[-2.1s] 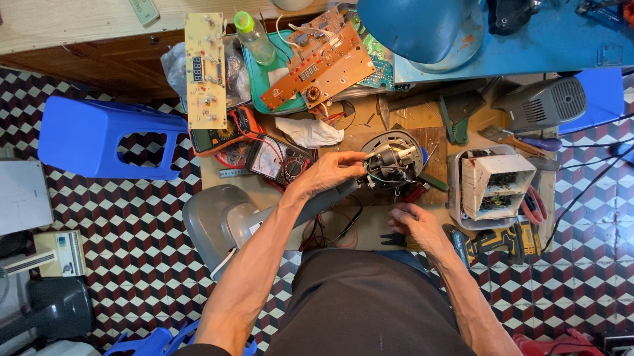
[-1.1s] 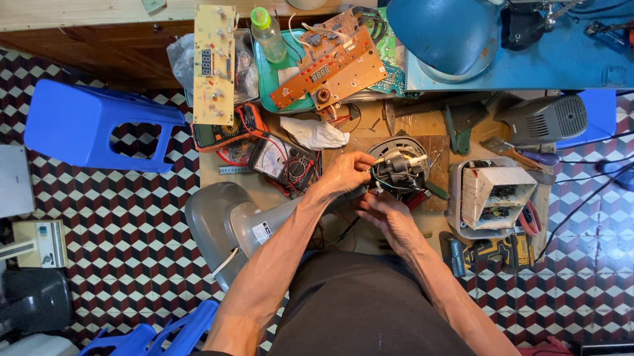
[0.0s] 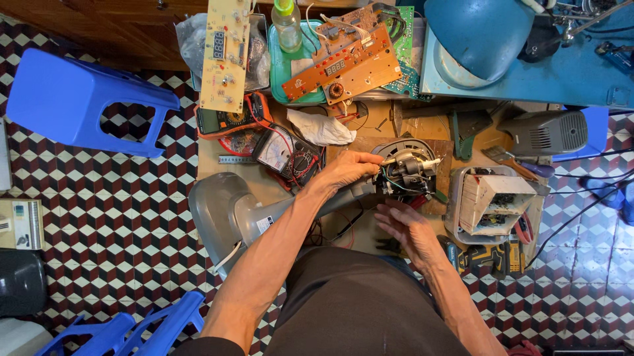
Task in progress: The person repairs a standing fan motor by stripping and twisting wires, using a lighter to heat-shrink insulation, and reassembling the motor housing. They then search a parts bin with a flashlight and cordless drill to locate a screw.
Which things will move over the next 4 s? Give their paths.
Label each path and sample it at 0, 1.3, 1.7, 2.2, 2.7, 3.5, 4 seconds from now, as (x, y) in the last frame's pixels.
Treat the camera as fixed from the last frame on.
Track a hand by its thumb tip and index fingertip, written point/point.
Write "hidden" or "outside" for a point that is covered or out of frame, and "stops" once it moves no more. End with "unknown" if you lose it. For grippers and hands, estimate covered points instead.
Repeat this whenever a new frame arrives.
grey vented motor cover: (545, 133) (545, 133) (545, 133) (555, 128) (559, 140) (561, 202) (501, 202)
grey standing fan body: (281, 212) (280, 217) (297, 218) (317, 207) (315, 213) (287, 222) (280, 219)
left hand: (377, 169)/(382, 161) (372, 159)/(377, 155) (390, 160)/(392, 154) (391, 160)/(397, 152) (393, 166)/(398, 159) (378, 172)/(385, 168) (368, 171)/(382, 166)
right hand: (394, 211)/(388, 202) (402, 221)/(395, 212) (595, 166)/(633, 153) (565, 131)/outside (569, 161)/outside (586, 244)/outside (490, 246)/(579, 210)

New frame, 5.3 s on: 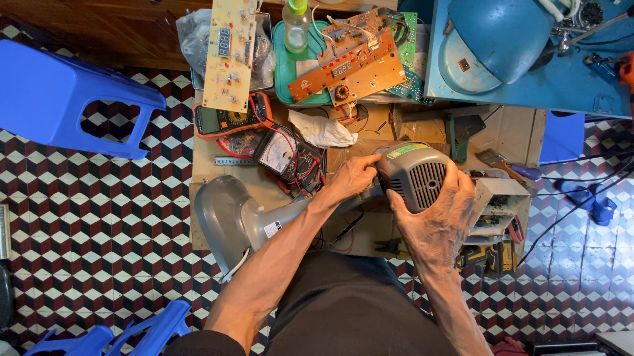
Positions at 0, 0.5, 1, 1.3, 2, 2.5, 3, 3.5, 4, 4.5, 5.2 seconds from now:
grey vented motor cover: (416, 175) (412, 171) (409, 170) (409, 171) (407, 171) (407, 172) (405, 173) (423, 196) (445, 189) (453, 188) (426, 185)
grey standing fan body: (291, 215) (291, 208) (326, 203) (327, 203) (325, 204) (324, 205) (323, 207) (296, 248) (358, 237) (379, 236) (315, 226)
left hand: (370, 169)/(378, 155) (371, 170)/(376, 163) (376, 152)/(380, 154) (376, 151)/(379, 155) (371, 158)/(378, 156) (373, 156)/(378, 155) (371, 157)/(378, 154) (433, 228)/(428, 159) (463, 230)/(492, 167) (477, 226)/(512, 174) (389, 150)/(380, 135)
right hand: (390, 198)/(450, 162) (389, 202)/(446, 151) (388, 198)/(439, 151) (387, 198)/(437, 151) (387, 198)/(435, 152) (385, 200)/(435, 150) (384, 205)/(430, 149) (488, 205)/(477, 195) (461, 194)/(446, 193) (465, 192)/(448, 188) (473, 197)/(459, 184)

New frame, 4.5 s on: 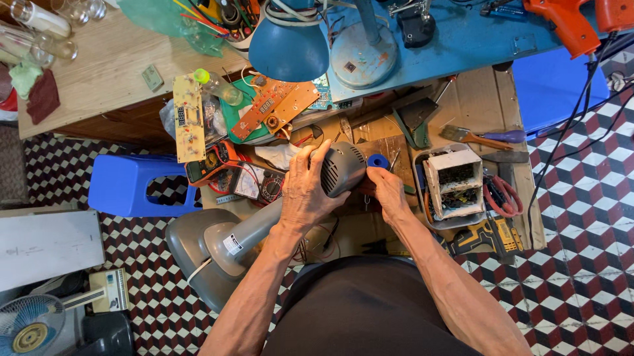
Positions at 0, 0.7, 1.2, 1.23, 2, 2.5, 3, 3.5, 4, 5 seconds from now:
grey vented motor cover: (342, 168) (319, 173) (296, 161) (296, 161) (295, 160) (290, 177) (309, 185) (315, 186) (314, 187) (328, 170)
grey standing fan body: (260, 223) (230, 229) (243, 203) (243, 204) (242, 203) (202, 227) (263, 227) (200, 255) (204, 250) (239, 228)
left hand: (346, 196)/(326, 141) (279, 152)/(281, 142) (293, 159)/(302, 160) (293, 159)/(303, 160) (290, 159)/(302, 158) (277, 190)/(280, 147) (295, 192)/(298, 160) (307, 223)/(287, 160) (313, 217)/(296, 158) (334, 197)/(304, 134)
right hand: (370, 169)/(359, 170) (350, 172)/(355, 164) (254, 185)/(267, 131) (254, 184)/(267, 130) (253, 180)/(260, 128) (324, 179)/(343, 164) (324, 206)/(323, 200) (348, 171)/(344, 166) (327, 158)/(330, 167) (429, 204)/(481, 172)

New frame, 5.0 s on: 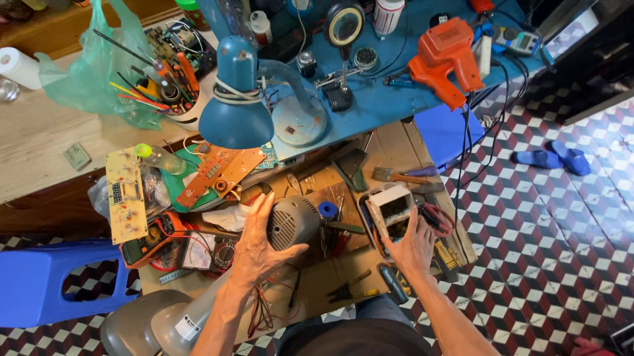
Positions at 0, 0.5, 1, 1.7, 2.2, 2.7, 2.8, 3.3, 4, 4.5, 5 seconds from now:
grey standing fan body: (212, 300) (221, 289) (223, 285) (227, 278) (227, 294) (223, 299) stops
white divided parts box: (392, 213) (399, 205) (421, 149) (408, 135) stops
left hand: (304, 248)/(269, 194) (319, 237)/(280, 183) (319, 231)/(280, 179) (317, 226)/(284, 174) (321, 242)/(287, 191) (279, 263)/(245, 256) (289, 271)/(262, 265) (340, 287)/(319, 279) (360, 282)/(334, 270) stops
right hand: (384, 239)/(418, 205) (391, 226)/(426, 189) (412, 164)/(453, 137) (393, 145)/(424, 113) (423, 221)/(418, 221) (419, 232)/(418, 227) (415, 231)/(418, 229) (410, 235)/(405, 230) (416, 233)/(413, 235) (401, 239)/(407, 243) (398, 241)/(406, 248)

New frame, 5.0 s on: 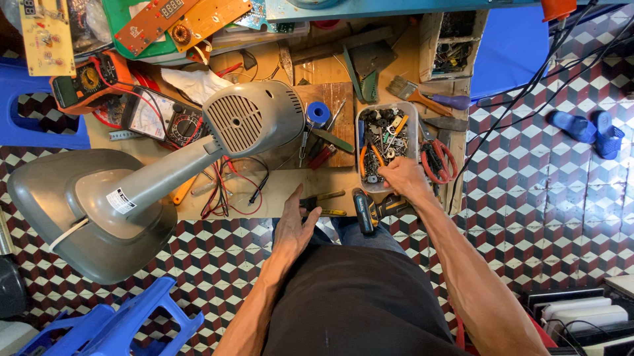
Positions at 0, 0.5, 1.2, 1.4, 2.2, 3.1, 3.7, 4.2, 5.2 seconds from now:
small orange-handled pliers: (371, 156) (414, 152) (435, 145) (431, 150) stops
left hand: (320, 209)/(299, 184) (328, 211)/(311, 190) (336, 216)/(324, 197) (330, 217)/(316, 201) (321, 219)/(309, 204) (327, 219)/(316, 202) (329, 215)/(319, 198) (328, 210)/(319, 193) (320, 210)/(310, 196)
right hand: (380, 172)/(386, 182) (433, 164)/(429, 166) (428, 160)/(429, 150) (374, 154)/(373, 148) (383, 154)/(382, 154) (411, 156)/(396, 158) (405, 173)/(404, 167) (386, 172)/(379, 169) (376, 172)/(378, 166)

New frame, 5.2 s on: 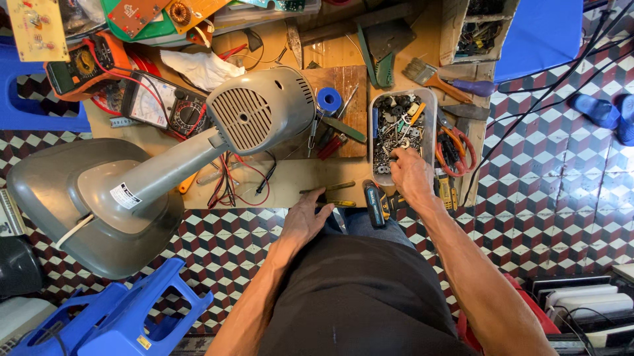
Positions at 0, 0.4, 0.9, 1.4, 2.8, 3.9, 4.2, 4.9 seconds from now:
small metal screw: hidden hidden hidden hidden hidden (386, 161) (375, 158) (338, 155)
left hand: (331, 204)/(320, 188) (329, 208)/(319, 191) (330, 213)/(320, 195) (333, 210)/(321, 193) (335, 213)/(324, 195) (374, 154)/(390, 162) (365, 151)/(376, 158) (328, 149)/(341, 157)
right hand: (391, 164)/(393, 157) (401, 149)/(406, 151) (398, 160)/(394, 149) (393, 166)/(390, 154) (384, 160)/(388, 161) (404, 161)/(389, 162) (390, 164)/(381, 155) (341, 161)/(341, 153)

